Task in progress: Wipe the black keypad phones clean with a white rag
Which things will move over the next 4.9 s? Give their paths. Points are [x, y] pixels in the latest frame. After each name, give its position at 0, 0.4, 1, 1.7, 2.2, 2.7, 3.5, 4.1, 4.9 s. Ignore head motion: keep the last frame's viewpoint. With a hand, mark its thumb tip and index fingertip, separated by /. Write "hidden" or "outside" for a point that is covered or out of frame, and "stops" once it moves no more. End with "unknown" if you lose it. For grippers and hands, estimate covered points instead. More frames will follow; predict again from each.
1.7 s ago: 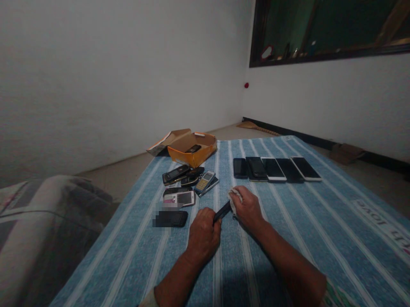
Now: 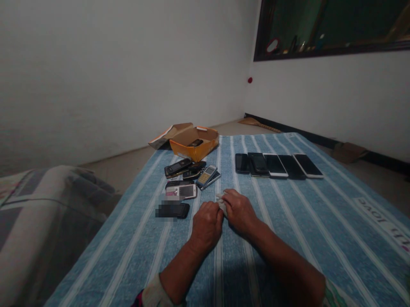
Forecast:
black keypad phone: [220, 210] [223, 208] [223, 208] [225, 207] [223, 209] [227, 204] stops
white rag: [222, 204] [226, 201] [225, 202] [231, 199] [225, 205] [244, 195] [226, 197] [224, 201] [231, 198]
right hand: [227, 201]/[217, 199] [231, 198]/[222, 197] [230, 200]/[221, 201] [235, 196]/[227, 200] [231, 201]/[223, 206] [245, 185]/[242, 184] [232, 200]/[220, 196] [228, 202]/[222, 203] [236, 196]/[228, 198]

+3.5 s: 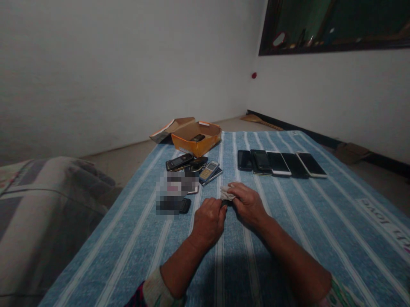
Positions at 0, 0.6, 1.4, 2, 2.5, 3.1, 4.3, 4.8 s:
white rag: [227, 194] [226, 197] [233, 194] [233, 192] [229, 195] [233, 190] [227, 196] [241, 185]
right hand: [234, 196]/[222, 192] [230, 199]/[224, 199] [238, 192]/[230, 194] [236, 192]/[230, 197] [235, 194]/[229, 199] [237, 192]/[231, 196] [234, 194]/[227, 199] [243, 184]/[241, 180]

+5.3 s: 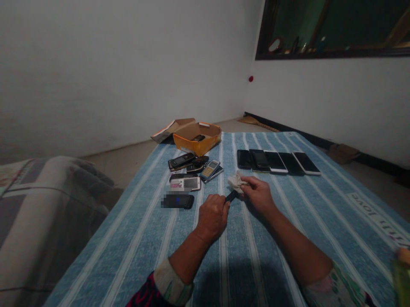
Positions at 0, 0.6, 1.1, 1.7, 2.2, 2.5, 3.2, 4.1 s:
white rag: [236, 182] [230, 193] [229, 195] [229, 192] [228, 189] [224, 194] [229, 188] [230, 194]
left hand: [227, 202]/[226, 206] [227, 204]/[226, 207] [228, 204]/[228, 207] [227, 203]/[226, 206] [226, 202]/[227, 199] [223, 202]/[226, 206] [224, 202]/[225, 193] [224, 203]/[229, 195]
right hand: [241, 186]/[237, 180] [235, 198]/[229, 201] [235, 197]/[231, 201] [239, 193]/[234, 194] [234, 191]/[228, 190] [231, 202]/[220, 200] [235, 191]/[230, 190] [235, 199]/[226, 202]

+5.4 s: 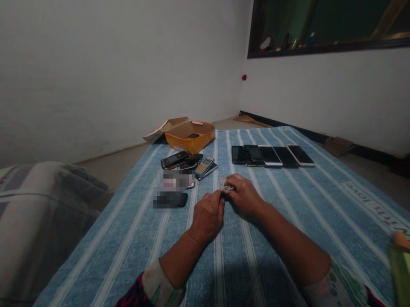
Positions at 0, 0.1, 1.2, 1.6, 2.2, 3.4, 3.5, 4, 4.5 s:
white rag: [227, 188] [227, 187] [231, 183] [233, 182] [230, 184] [227, 185] [227, 185] [229, 183] [229, 183]

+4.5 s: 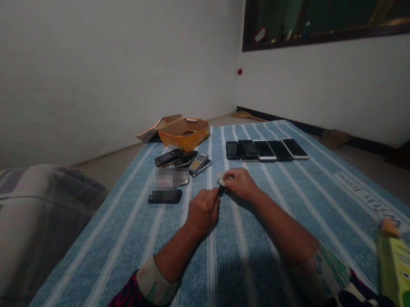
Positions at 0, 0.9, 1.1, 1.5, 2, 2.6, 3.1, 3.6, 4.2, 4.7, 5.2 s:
white rag: [222, 179] [220, 181] [226, 178] [222, 180] [214, 183] [216, 182] [220, 180] [218, 180] [218, 178] stops
right hand: [226, 183]/[222, 185] [225, 183]/[220, 186] [229, 179]/[224, 180] [225, 182]/[220, 185] [223, 185]/[218, 190] [224, 185]/[219, 188] [225, 185]/[219, 188] [224, 187]/[219, 189] [222, 187]/[218, 187] [219, 191]/[216, 191] [225, 188]/[218, 184]

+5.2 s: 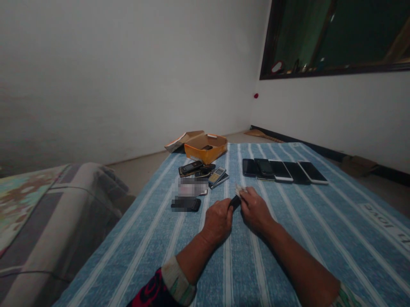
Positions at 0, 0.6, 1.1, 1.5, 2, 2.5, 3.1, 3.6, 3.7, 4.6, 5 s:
white rag: [240, 191] [238, 194] [241, 204] [243, 203] [243, 197] [235, 199] [239, 195] [243, 191] [243, 190] hidden hidden
right hand: [243, 201]/[236, 196] [242, 203]/[237, 204] [238, 209]/[233, 194] [240, 206]/[240, 205] [243, 197]/[242, 199] [239, 202]/[235, 206] [242, 200]/[238, 204] stops

